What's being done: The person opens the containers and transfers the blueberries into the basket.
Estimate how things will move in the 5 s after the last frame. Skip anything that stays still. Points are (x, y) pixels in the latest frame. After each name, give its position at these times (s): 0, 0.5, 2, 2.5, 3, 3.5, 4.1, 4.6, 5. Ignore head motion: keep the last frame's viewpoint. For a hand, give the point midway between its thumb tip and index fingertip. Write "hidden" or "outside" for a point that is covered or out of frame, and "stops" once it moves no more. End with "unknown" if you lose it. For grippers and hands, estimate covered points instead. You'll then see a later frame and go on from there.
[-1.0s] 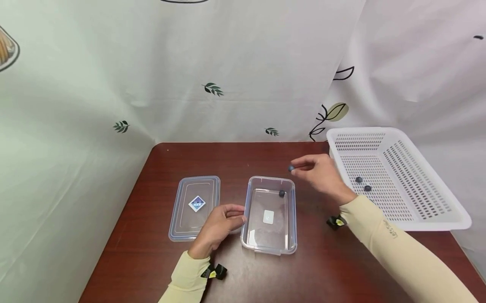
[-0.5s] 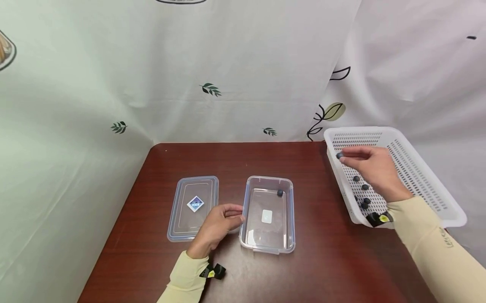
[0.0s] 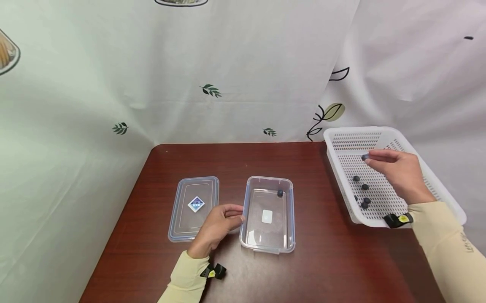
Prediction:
right hand: (367, 157) (371, 159) (274, 177) (271, 188) (276, 194) (273, 192) (273, 194) (268, 195) (259, 185)

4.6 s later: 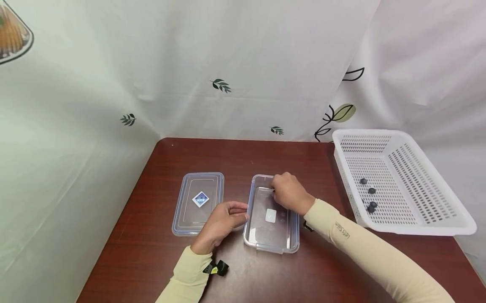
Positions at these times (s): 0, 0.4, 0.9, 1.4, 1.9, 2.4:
dark blueberry: hidden hidden hidden (359, 158) (386, 165) (357, 181)
right hand: (274, 194) (265, 184) (299, 167) (361, 154) (387, 162) (387, 163)

